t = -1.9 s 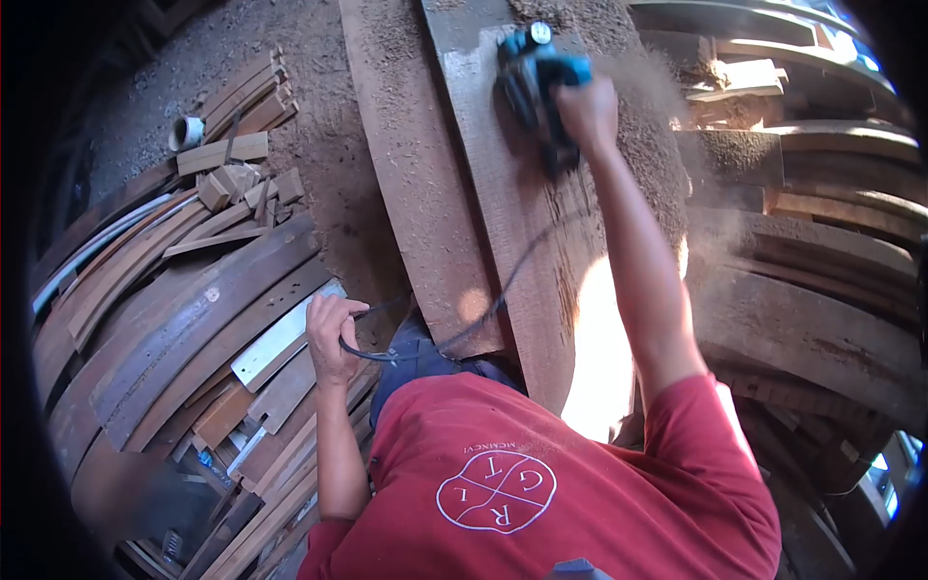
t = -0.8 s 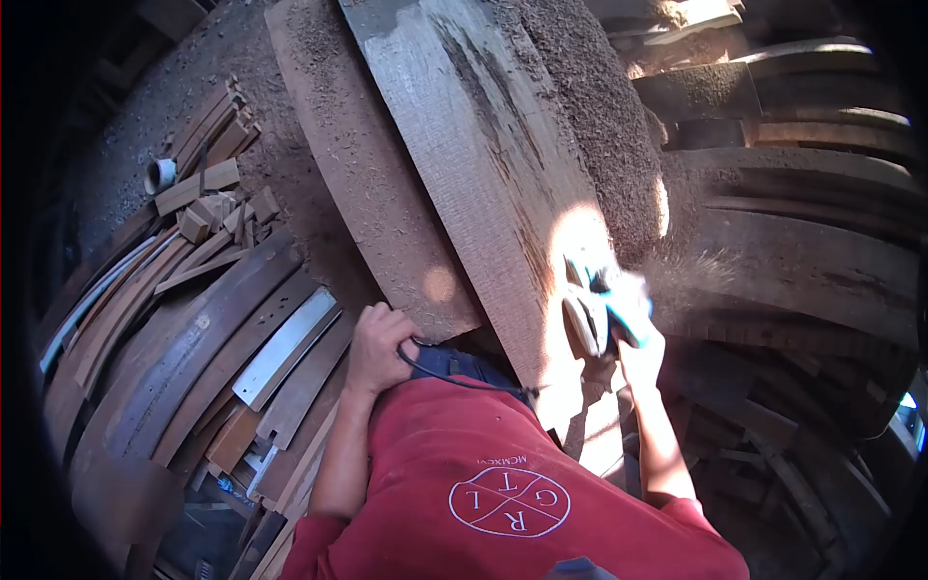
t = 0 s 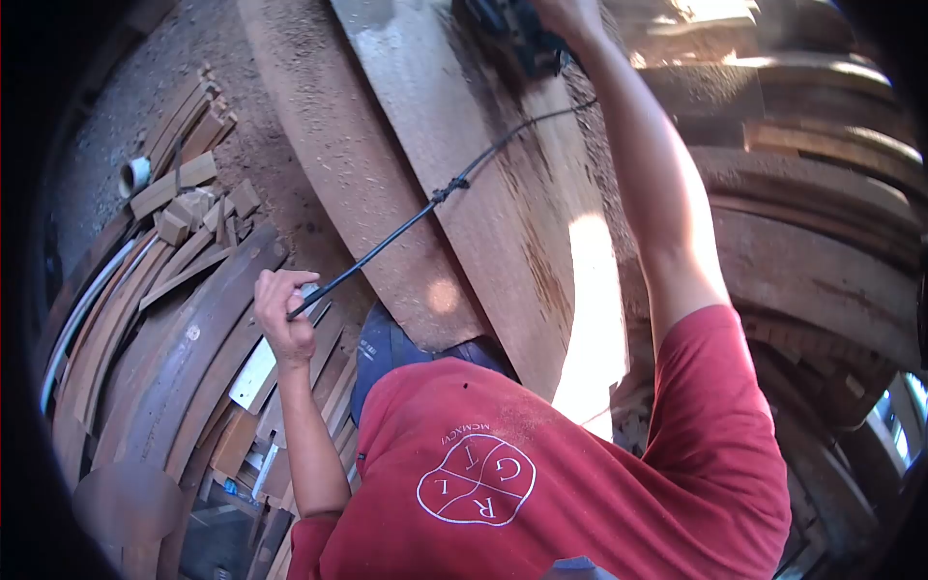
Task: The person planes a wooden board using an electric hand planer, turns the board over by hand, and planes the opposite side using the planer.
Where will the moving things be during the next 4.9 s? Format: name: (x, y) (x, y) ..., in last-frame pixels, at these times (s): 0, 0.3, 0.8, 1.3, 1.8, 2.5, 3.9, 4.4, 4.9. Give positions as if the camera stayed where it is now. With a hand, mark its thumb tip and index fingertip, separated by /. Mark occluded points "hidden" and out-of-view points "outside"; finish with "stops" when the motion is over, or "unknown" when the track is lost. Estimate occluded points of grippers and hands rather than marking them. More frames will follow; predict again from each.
teal electric hand planer: (515, 29) (613, 261) (601, 200) outside (526, 129) (514, 233) (499, 324) (363, 46) (462, 214)
black power cord: (450, 188) (504, 363) (511, 310) (414, 121) (425, 264) (457, 401) (422, 426) (368, 294) (410, 368)
left hand: (306, 292)/(313, 282) (389, 330)/(391, 323) (370, 309)/(372, 301) (287, 269)/(294, 259) (283, 320)/(289, 310) (342, 353)/(346, 344) (359, 377)/(362, 368) (263, 332)/(272, 321) (293, 387)/(299, 376)
right hand: outside (626, 285)/(631, 261) (618, 223)/(626, 210) outside (543, 137)/(545, 115) (529, 262)/(544, 214) (510, 356)/(523, 318) (370, 21)/(388, 11) (471, 213)/(488, 181)

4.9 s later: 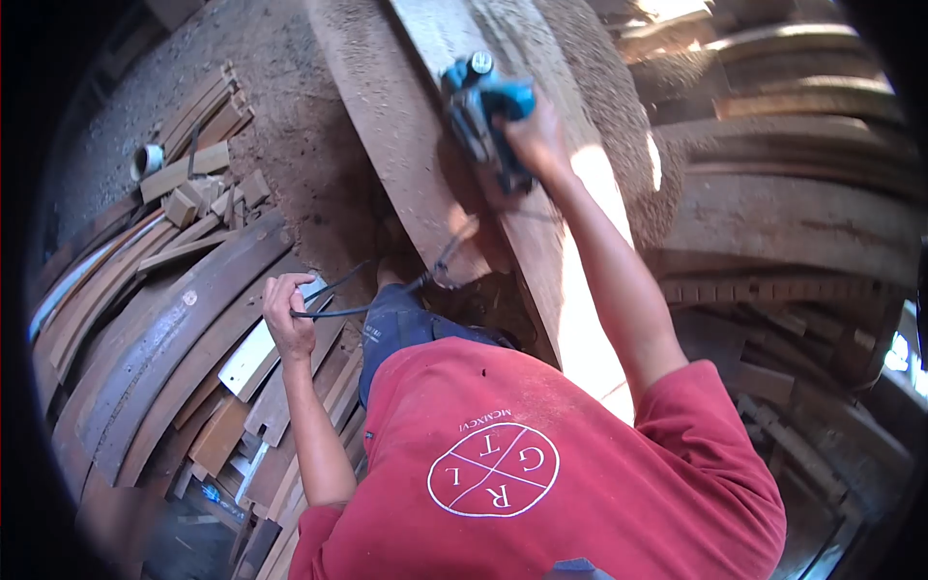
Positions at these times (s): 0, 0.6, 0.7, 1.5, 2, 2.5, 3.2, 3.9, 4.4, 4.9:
teal electric hand planer: (487, 120) (577, 382) (557, 316) (451, 39) (568, 326) (566, 289) (449, 27) (611, 382) (528, 159) (590, 287)
black power cord: (432, 275) (493, 419) (497, 410) (402, 201) (418, 398) (511, 390) (411, 195) (550, 403) (537, 363) (547, 386)
left hand: (300, 289)/(308, 282) (436, 389)/(441, 382) (404, 373)/(411, 365) (314, 326)/(321, 321) (399, 371)/(403, 359) (422, 354)/(429, 346) (326, 330)/(332, 320) (477, 368)/(475, 362) (424, 349)/(426, 339) unknown
right hand: (496, 116)/(508, 94) (585, 399)/(596, 387) (566, 342)/(576, 324) outside (584, 342)/(586, 327) (580, 312)/(586, 295) (474, 3)/(474, 4) (613, 390)/(619, 376) (550, 176)/(548, 142) unknown

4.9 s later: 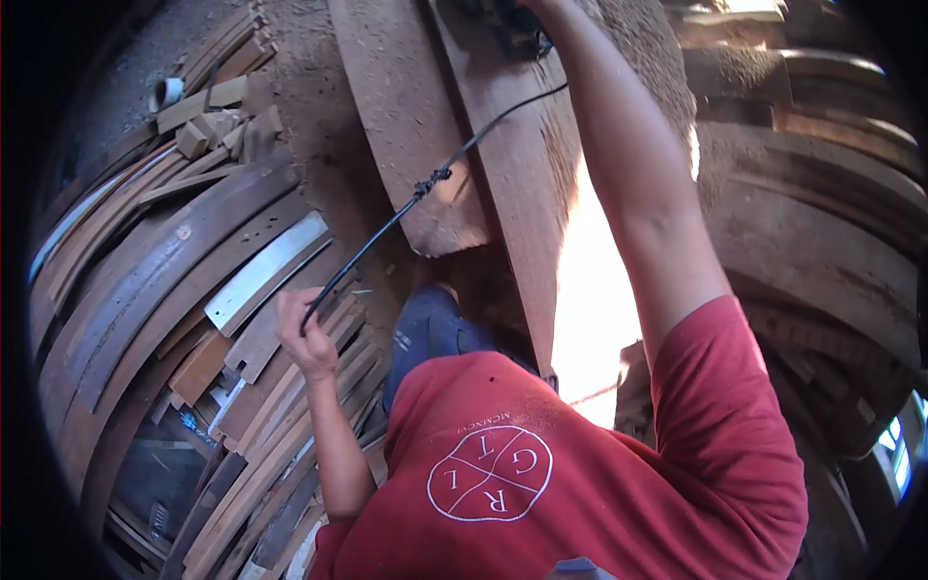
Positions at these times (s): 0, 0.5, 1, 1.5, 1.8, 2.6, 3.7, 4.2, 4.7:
teal electric hand planer: (590, 294) (607, 376) (570, 182) outside (599, 202) (609, 132) (638, 367) (615, 76) (607, 51)
black power cord: (498, 378) (503, 399) (499, 364) (446, 172) (497, 316) (517, 314) (552, 410) (531, 268) (509, 225)

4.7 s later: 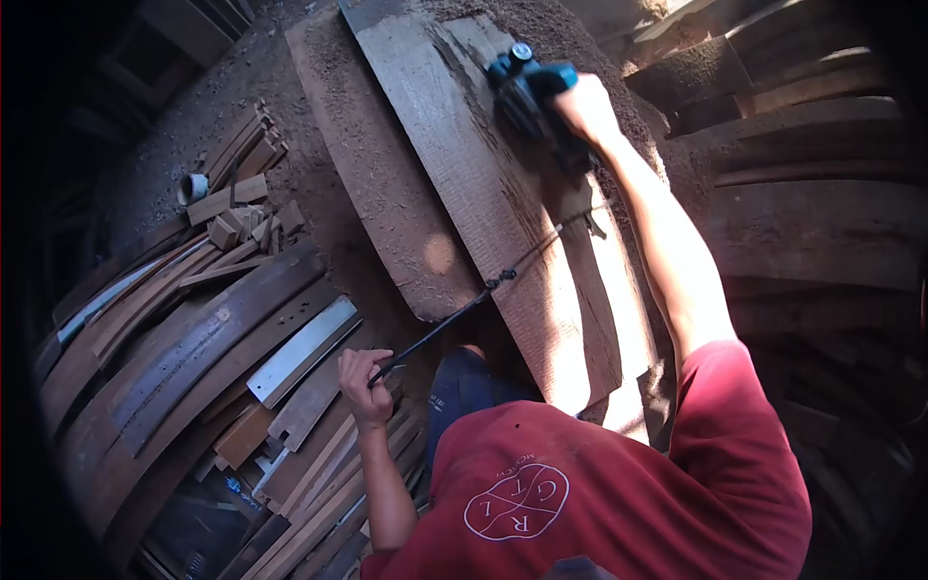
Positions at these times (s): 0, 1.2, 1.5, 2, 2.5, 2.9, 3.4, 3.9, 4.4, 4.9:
teal electric hand planer: (536, 104) (506, 45) (519, 77) (666, 391) (637, 461) (632, 476) stops
wide wooden board with dark streaks: (500, 181) (500, 181) (500, 181) (500, 181) (500, 181) (523, 193) (502, 234) (530, 245) (528, 286) (528, 286)
black power cord: (496, 283) (506, 235) (483, 248) (571, 423) (595, 481) stops
left hand: (381, 366)/(384, 355) (399, 342)/(405, 331) (376, 361)/(384, 350) (482, 428)/(480, 421) (529, 428)/(532, 410) (553, 384)/(546, 385) (543, 516)/(520, 482) (580, 462)/(549, 451) (529, 446)/(518, 436) (422, 361)/(438, 347)
right hand: (554, 93)/(558, 85) (525, 26)/(533, 32) (533, 52)/(539, 59) (671, 408)/(683, 386) (632, 477)/(639, 470) (647, 444)/(684, 422) (579, 461)/(598, 432) (557, 463)/(561, 445) (580, 437)/(569, 422) (567, 404)/(564, 398)

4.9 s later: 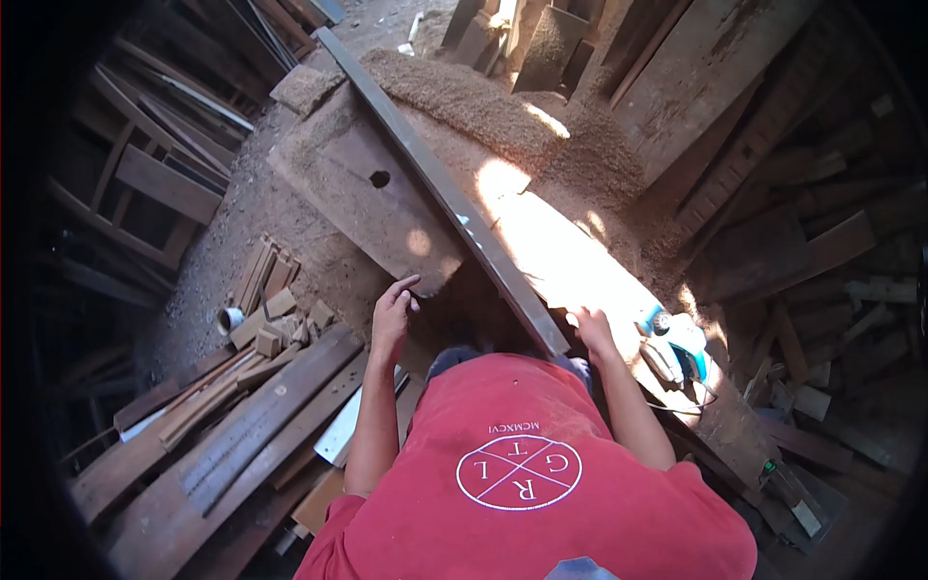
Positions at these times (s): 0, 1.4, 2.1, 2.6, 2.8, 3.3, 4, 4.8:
wide wooden board with dark streaks: (442, 196) (587, 97) hidden hidden outside (259, 65) (383, 167) (399, 164)
left hand: (408, 288)/(420, 279) (515, 201)/(533, 213) (250, 17)/(217, 9) (198, 42)/(194, 42) (180, 55)/(186, 52) (200, 80)/(233, 74) (367, 198)/(379, 234) (391, 228)/(395, 243)

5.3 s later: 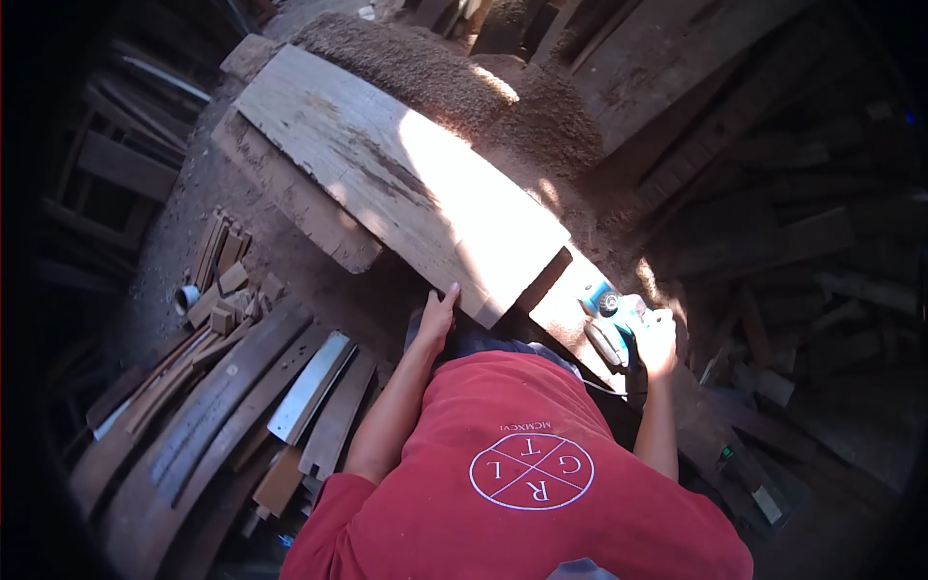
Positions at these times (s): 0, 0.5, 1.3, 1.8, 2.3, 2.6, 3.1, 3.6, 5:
teal electric hand planer: (615, 322) (612, 324) (437, 251) (509, 333) (374, 211) (543, 328) (422, 202) (553, 283) (533, 213)
wide wooden board with dark streaks: (406, 181) (415, 198) (367, 218) (367, 218) (367, 218) (367, 218) (367, 218) (380, 189) (423, 187)
black power cord: (606, 390) (606, 390) hidden hidden (502, 297) (511, 293) (526, 286) (597, 363) (570, 316)
left hand: (453, 283)/(450, 293) (445, 284)/(445, 291) (420, 428)/(422, 432) (424, 421)/(427, 422) (403, 396)/(406, 396) (418, 416)/(422, 417) (388, 329)/(389, 329) (368, 188)/(335, 201) (363, 183)/(333, 201)
right hand: (633, 316)/(654, 304) (616, 346)/(625, 326) (441, 254)/(455, 251) (528, 356)/(514, 315) (384, 212)/(385, 197) (548, 334)/(546, 302) (440, 202)/(449, 176) (565, 302)/(566, 282) (555, 232)/(553, 211)

